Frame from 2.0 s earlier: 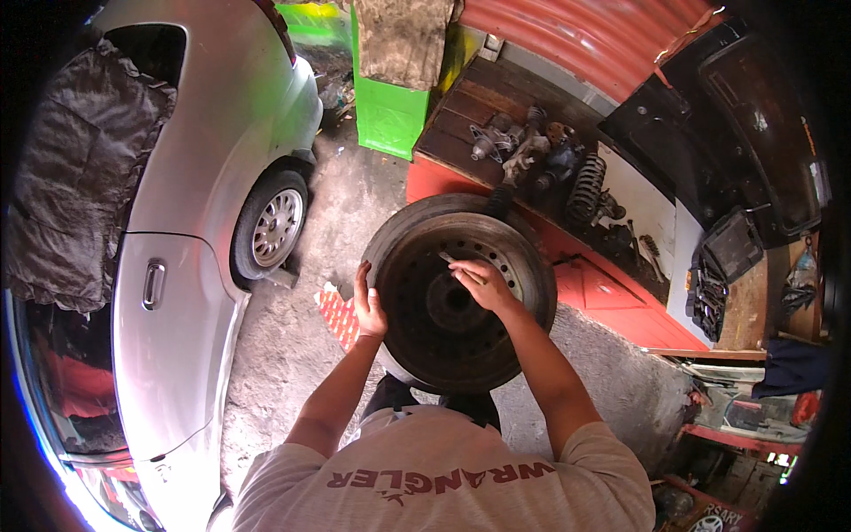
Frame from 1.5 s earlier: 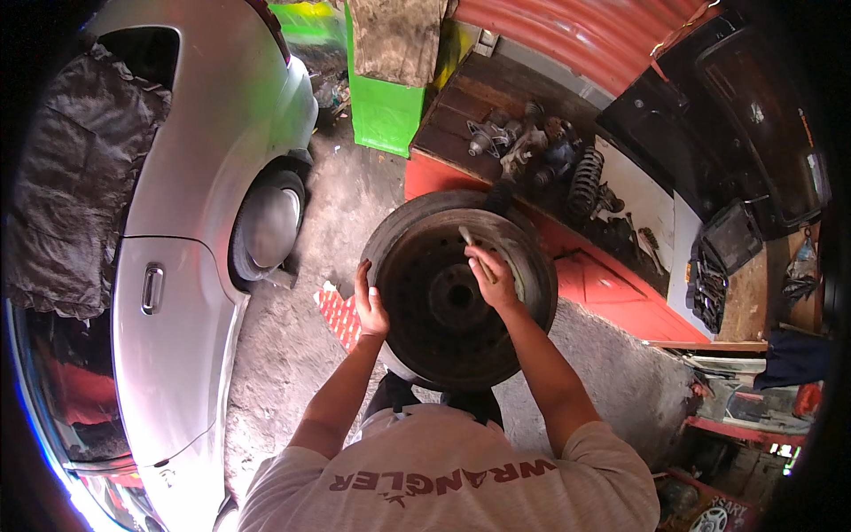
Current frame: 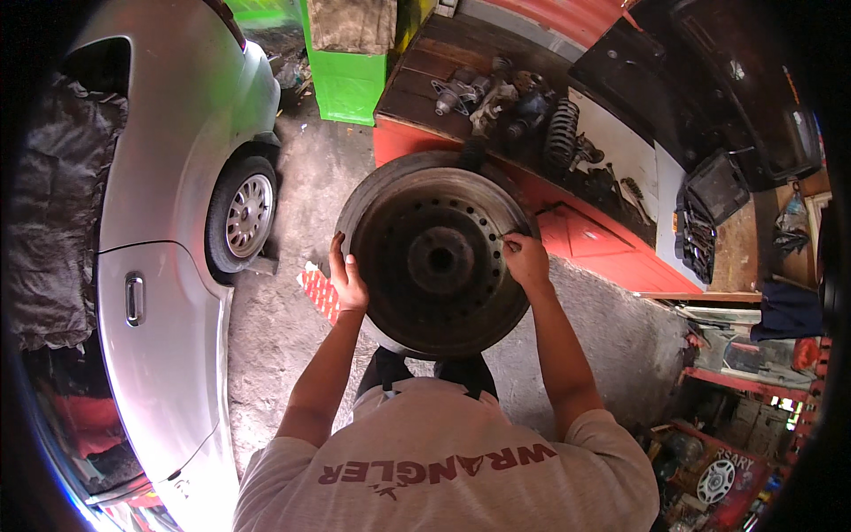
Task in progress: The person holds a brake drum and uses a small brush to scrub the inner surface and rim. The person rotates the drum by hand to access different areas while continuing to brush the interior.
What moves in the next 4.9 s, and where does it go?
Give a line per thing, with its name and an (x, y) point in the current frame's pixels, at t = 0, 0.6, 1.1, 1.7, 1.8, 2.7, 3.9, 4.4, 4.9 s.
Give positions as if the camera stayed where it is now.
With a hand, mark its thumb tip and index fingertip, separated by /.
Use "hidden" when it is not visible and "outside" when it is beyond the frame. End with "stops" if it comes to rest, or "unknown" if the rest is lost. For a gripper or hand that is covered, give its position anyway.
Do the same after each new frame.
small brush: (507, 241) (520, 236) (524, 246) (519, 257) (521, 245) (494, 240) (464, 217) (457, 218) (422, 221)
right hand: (505, 244)/(507, 237) (517, 239)/(521, 234) (518, 254)/(523, 250) (513, 259)/(519, 254) (510, 248)/(513, 242) (491, 244)/(495, 231) (465, 226)/(464, 216) (453, 226)/(453, 216) (423, 229)/(422, 220)

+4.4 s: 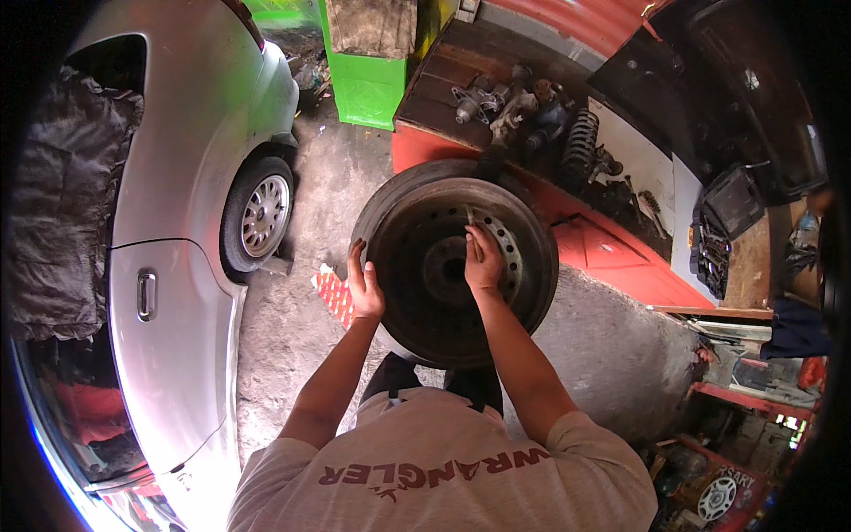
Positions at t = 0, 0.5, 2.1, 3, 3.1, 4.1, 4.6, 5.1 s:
small brush: (473, 229) (439, 230) (432, 238) (431, 308) (432, 309) (423, 238) (432, 229) (454, 216)
left hand: (369, 262)/(361, 243) (365, 267)/(358, 243) (314, 295)/(323, 278) (325, 300)/(337, 281) (325, 299)/(337, 281) (313, 318)/(323, 296) (319, 294)/(331, 274) (319, 286)/(332, 267)
right hand: (470, 237)/(470, 226) (440, 239)/(439, 229) (433, 243)/(428, 237) (426, 310)/(423, 309) (425, 314)/(423, 312) (423, 236)/(420, 232) (433, 233)/(430, 227) (453, 221)/(452, 215)

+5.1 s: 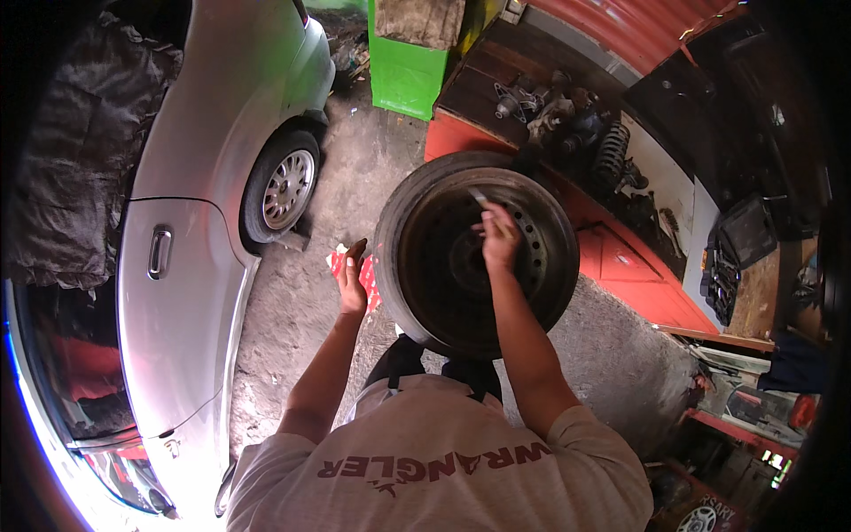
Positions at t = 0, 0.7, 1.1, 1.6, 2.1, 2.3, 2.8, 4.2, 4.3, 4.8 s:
small brush: (487, 206) (503, 215) (520, 224) (501, 209) (503, 208) (516, 200) (496, 195) (443, 247) (453, 217) (447, 225)
left hand: (344, 259)/(357, 243) (357, 243)/(371, 227) (352, 243)/(366, 229) (350, 239)/(364, 223) (346, 245)/(360, 230) (346, 244)/(358, 229) (336, 245)/(349, 229) (327, 249)/(340, 233) (327, 252)/(338, 236) (326, 257)/(338, 241)
right hand: (486, 212)/(485, 206) (505, 220)/(504, 217) (520, 224)/(520, 218) (501, 215)/(500, 209) (506, 208)/(504, 203) (517, 205)/(516, 199) (496, 203)/(496, 197) (447, 249)/(442, 244) (458, 225)/(453, 219) (451, 238)/(447, 231)

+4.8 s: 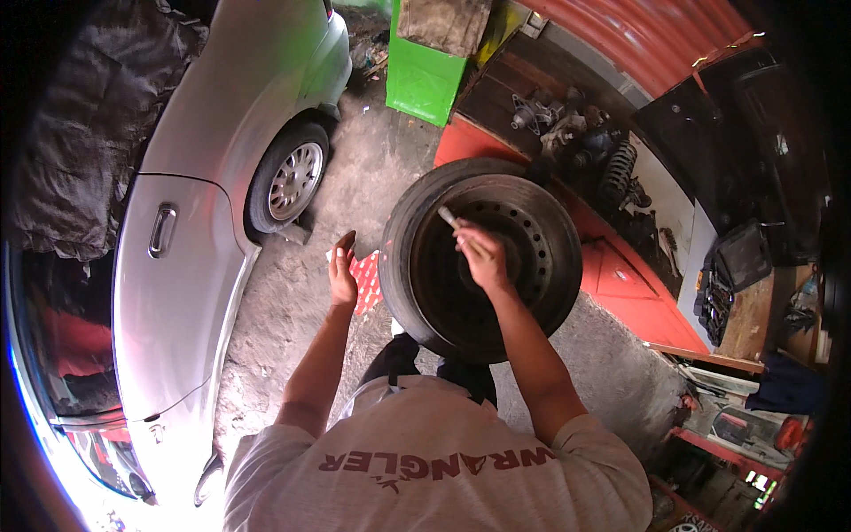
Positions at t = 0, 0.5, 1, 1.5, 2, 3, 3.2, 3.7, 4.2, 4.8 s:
small brush: (459, 227) (448, 263) (453, 266) (502, 216) (535, 218) (521, 219) (536, 232) (517, 226) (515, 225) (503, 220)
right hand: (462, 240)/(458, 233) (446, 268)/(444, 262) (454, 270)/(449, 267) (502, 220)/(502, 215) (537, 214)/(537, 208) (525, 217)/(526, 212) (544, 232)/(544, 227) (520, 224)/(518, 218) (518, 224)/(515, 218) (504, 222)/(500, 216)

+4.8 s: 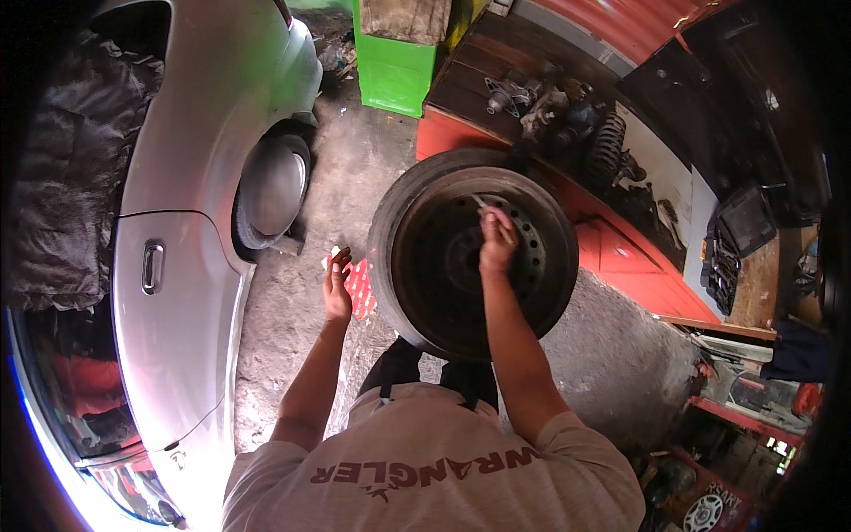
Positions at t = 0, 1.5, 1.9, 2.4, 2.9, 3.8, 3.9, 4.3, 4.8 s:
small brush: (489, 213) (517, 244) (515, 238) (517, 249) (510, 262) (514, 262) (520, 256) (521, 257) (522, 249)
left hand: (332, 263)/(345, 249) (398, 236)/(391, 217) (399, 236)/(386, 218) (403, 241)/(385, 218) (401, 242)/(379, 219) (403, 241)/(380, 218) (404, 239)/(382, 215) stops
right hand: (490, 215)/(486, 209) (517, 252)/(516, 244) (516, 243)/(514, 237) (518, 251)/(515, 246) (509, 265)/(507, 261) (511, 266)/(507, 262) (518, 259)/(513, 256) (519, 260)/(517, 253) (520, 250)/(517, 245)

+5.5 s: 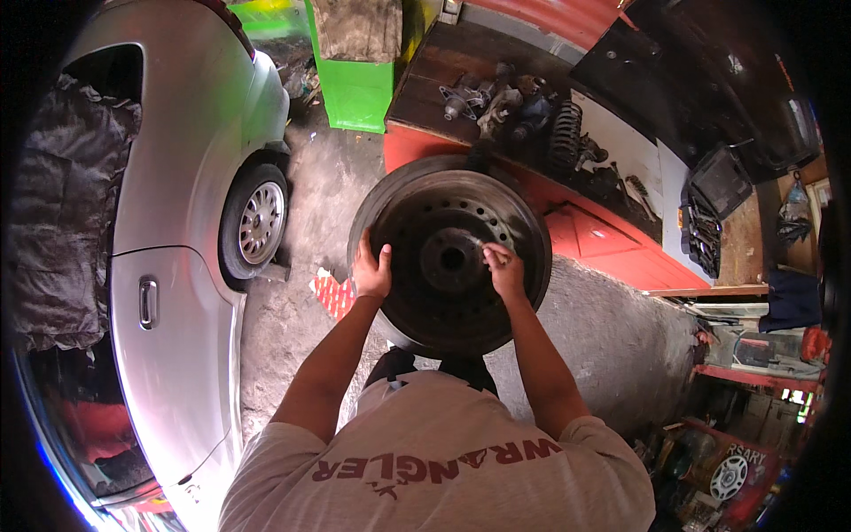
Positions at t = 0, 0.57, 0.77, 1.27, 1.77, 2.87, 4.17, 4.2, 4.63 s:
small brush: (488, 250) (496, 237) (485, 244) (497, 244) (497, 248) (487, 247) (491, 249) (493, 238) (494, 229)

